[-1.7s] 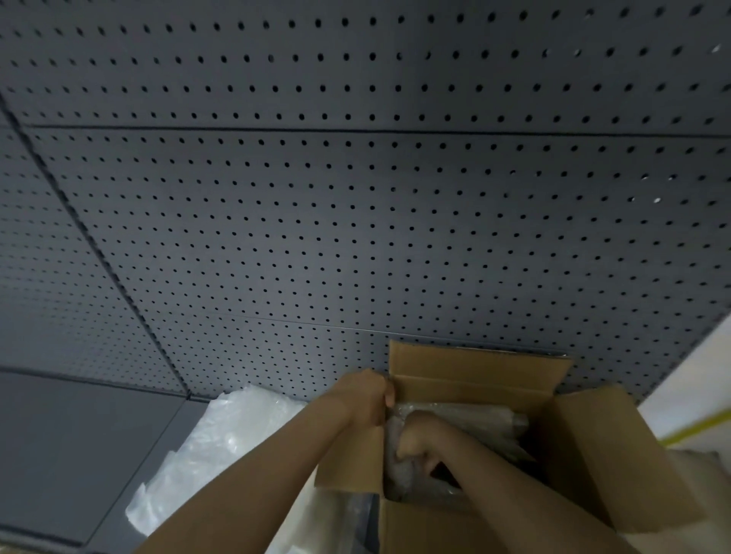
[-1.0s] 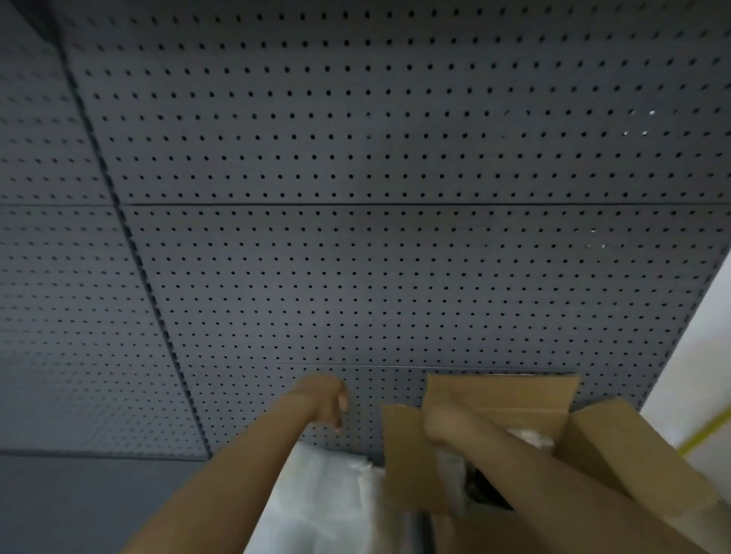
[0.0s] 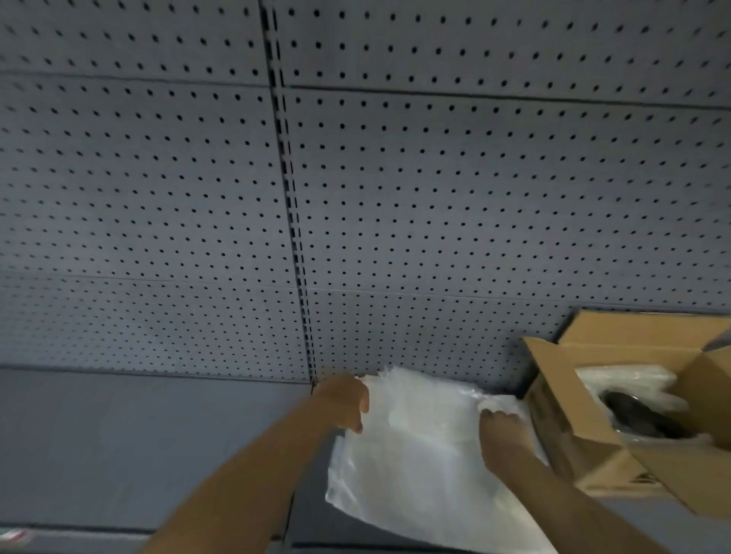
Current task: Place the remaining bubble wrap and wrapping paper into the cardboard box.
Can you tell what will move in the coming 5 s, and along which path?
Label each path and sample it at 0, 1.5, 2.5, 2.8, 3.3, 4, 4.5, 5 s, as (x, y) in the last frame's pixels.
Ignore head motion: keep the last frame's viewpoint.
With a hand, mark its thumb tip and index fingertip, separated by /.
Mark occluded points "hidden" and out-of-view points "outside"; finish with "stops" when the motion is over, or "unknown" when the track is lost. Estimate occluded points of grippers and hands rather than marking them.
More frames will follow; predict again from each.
small folded white wrapping sheet: (508, 417) (481, 367) (604, 349) (700, 379) outside outside (722, 419) (661, 394)
left hand: (361, 429)/(363, 408) (490, 411)/(491, 331) (616, 352)/(612, 323) (720, 381)/(703, 350) outside outside (671, 425)/(650, 380) (647, 433)/(644, 392)
right hand: (490, 432)/(488, 427) (499, 349)/(495, 349) (672, 383)/(680, 341) outside outside outside outside/(722, 399) (676, 391)/(666, 383)

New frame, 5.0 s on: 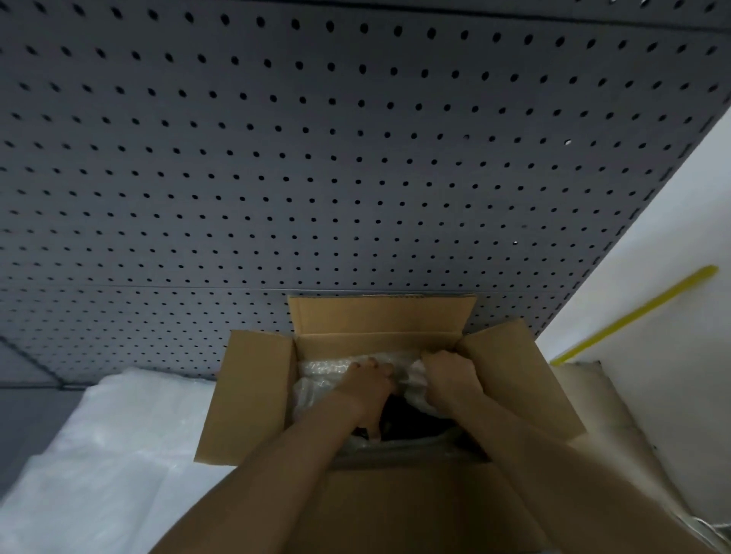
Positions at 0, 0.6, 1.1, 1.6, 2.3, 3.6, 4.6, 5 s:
small folded white wrapping sheet: (418, 386) (416, 399) (428, 405) stops
clear bubble wrap piece: (148, 411) (148, 411) (148, 411) (148, 411) (148, 411) (158, 418) outside outside
left hand: (375, 436)/(400, 384) (380, 439)/(396, 394) (342, 384)/(342, 355) (88, 406)/(112, 371) (5, 410)/(45, 383) (126, 420)/(126, 373) outside outside
right hand: (427, 383)/(426, 373) (427, 403)/(428, 385) (415, 372)/(418, 386) (229, 383)/(199, 401) (140, 426)/(136, 418) (158, 434)/(180, 437) outside outside

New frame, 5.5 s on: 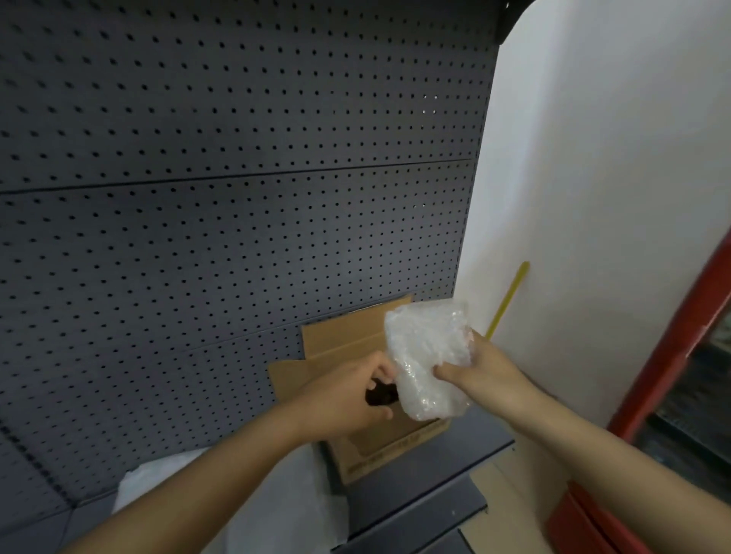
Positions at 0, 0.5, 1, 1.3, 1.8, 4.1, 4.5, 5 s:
clear bubble wrap piece: (429, 358) (424, 339) (406, 341) (402, 354) (406, 358) (424, 416) (426, 405) (420, 422)
left hand: (399, 410)/(402, 373) (385, 347)/(384, 322) (401, 345)/(398, 336) (394, 366)/(389, 353) (392, 372)/(390, 361) (411, 384)/(409, 395) (401, 377)/(401, 368) (392, 392)/(389, 377)
right hand: (429, 369)/(428, 342) (435, 327)/(434, 310) (432, 304)/(432, 310) (421, 322)/(424, 323) (412, 319)/(417, 326) (418, 380)/(407, 376) (420, 381)/(405, 376) (413, 390)/(416, 392)

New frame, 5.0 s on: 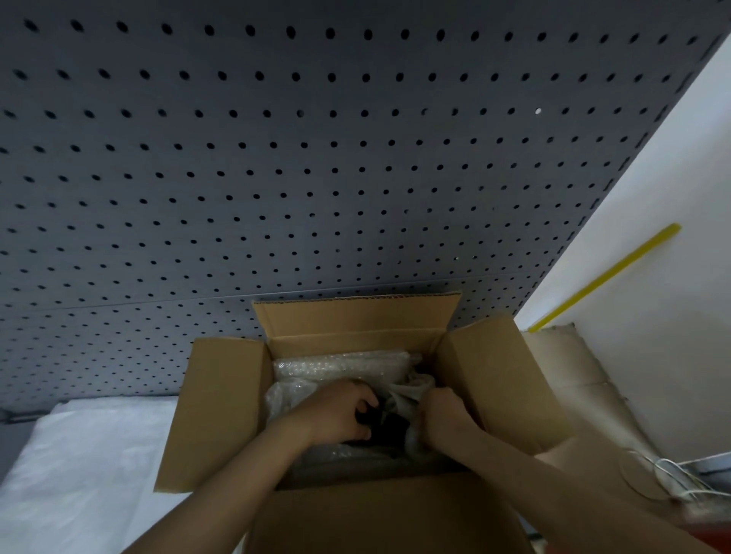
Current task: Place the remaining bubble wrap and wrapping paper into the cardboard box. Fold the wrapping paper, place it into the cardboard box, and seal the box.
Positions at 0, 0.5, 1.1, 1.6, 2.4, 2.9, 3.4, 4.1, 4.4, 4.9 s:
clear bubble wrap piece: (419, 443) (430, 439) (434, 426) stops
large white wrapping paper: (97, 477) (97, 477) (97, 477) (97, 477) (97, 477) (97, 477) (29, 533) outside outside outside
left hand: (372, 432)/(380, 397) (365, 430)/(375, 394) (277, 443)/(293, 409) (2, 519)/(35, 463) (39, 532)/(71, 487) outside outside outside outside outside
right hand: (414, 421)/(419, 420) (410, 418)/(428, 417) (353, 470)/(343, 418) (30, 549)/(59, 473) (128, 523)/(161, 477) (31, 544)/(63, 505) (131, 511)/(184, 484) outside/(66, 522) outside outside

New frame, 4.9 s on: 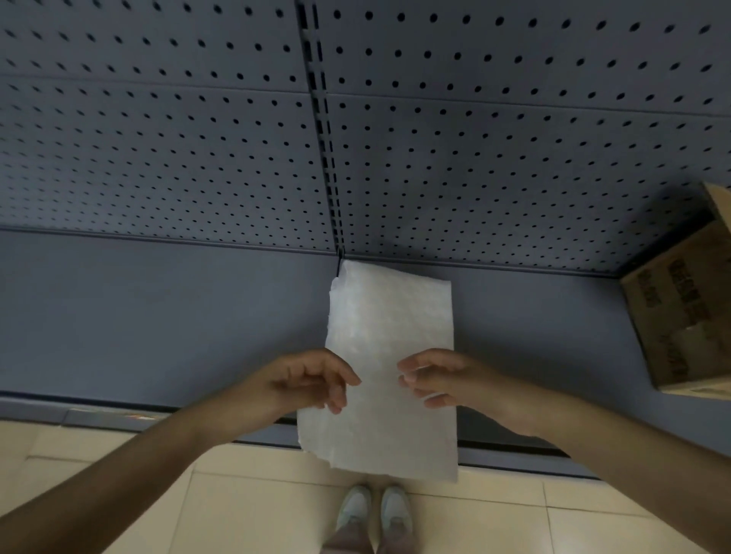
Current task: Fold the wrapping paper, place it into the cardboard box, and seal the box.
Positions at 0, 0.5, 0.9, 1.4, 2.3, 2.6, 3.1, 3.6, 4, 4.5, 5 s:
large white wrapping paper: (386, 371) (390, 367) (388, 370) (405, 375) (434, 361) (614, 309) outside outside outside outside outside
left hand: (330, 392)/(353, 388) (376, 413)/(389, 403) (429, 418)/(447, 407) (312, 335)/(321, 322) (323, 338)/(327, 304) (397, 244)/(399, 206) outside outside outside outside outside
right hand: (407, 376)/(396, 368) (444, 384)/(438, 368) (446, 357)/(440, 325) (479, 346)/(481, 315) (558, 362)/(536, 342) outside outside outside outside outside outside

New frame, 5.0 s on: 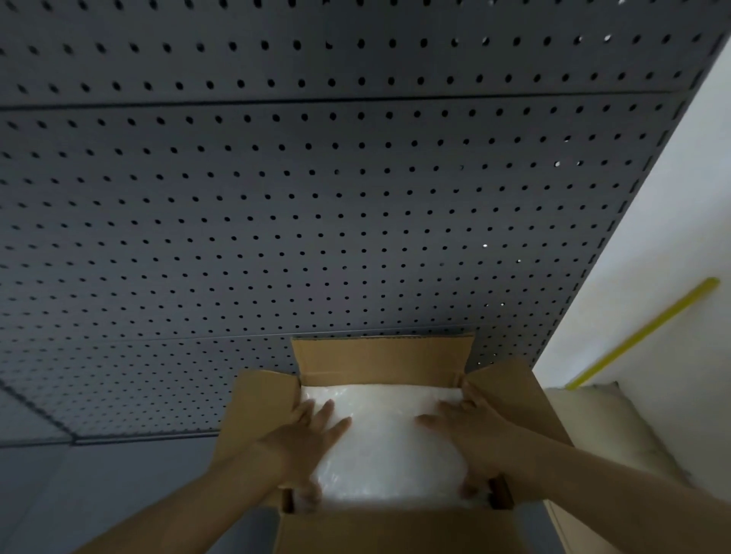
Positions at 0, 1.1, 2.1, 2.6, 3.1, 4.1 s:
left hand: (317, 491)/(349, 412) (292, 483)/(312, 429) (251, 443)/(236, 465) (352, 454)/(346, 406) (367, 487)/(358, 451) outside
right hand: (456, 482)/(419, 412) (489, 480)/(490, 435) (436, 454)/(440, 473) (436, 463)/(439, 475) (443, 485)/(441, 478) outside

